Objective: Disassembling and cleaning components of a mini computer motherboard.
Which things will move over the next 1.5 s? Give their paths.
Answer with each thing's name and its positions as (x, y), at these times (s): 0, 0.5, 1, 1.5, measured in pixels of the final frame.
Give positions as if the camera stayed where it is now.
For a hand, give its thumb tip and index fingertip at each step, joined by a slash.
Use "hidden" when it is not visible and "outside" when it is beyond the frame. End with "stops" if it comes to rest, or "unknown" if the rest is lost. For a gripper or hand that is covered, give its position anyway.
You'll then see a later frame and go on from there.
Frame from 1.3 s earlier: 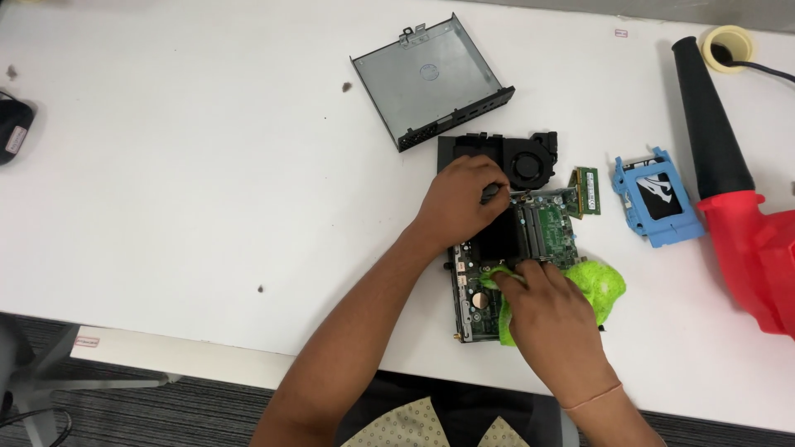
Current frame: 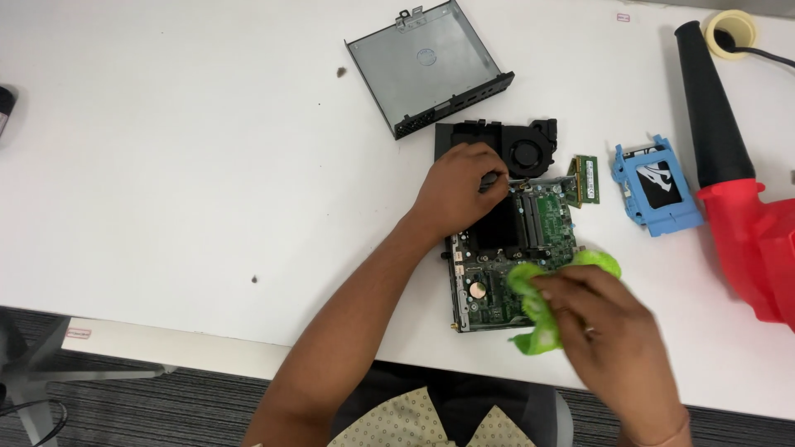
green cleaning cloth: (559, 296) (576, 274) (567, 286) (566, 286)
right hand: (549, 311)/(534, 287) (543, 326)/(514, 306) (501, 316)/(510, 298) (496, 317)/(509, 303)

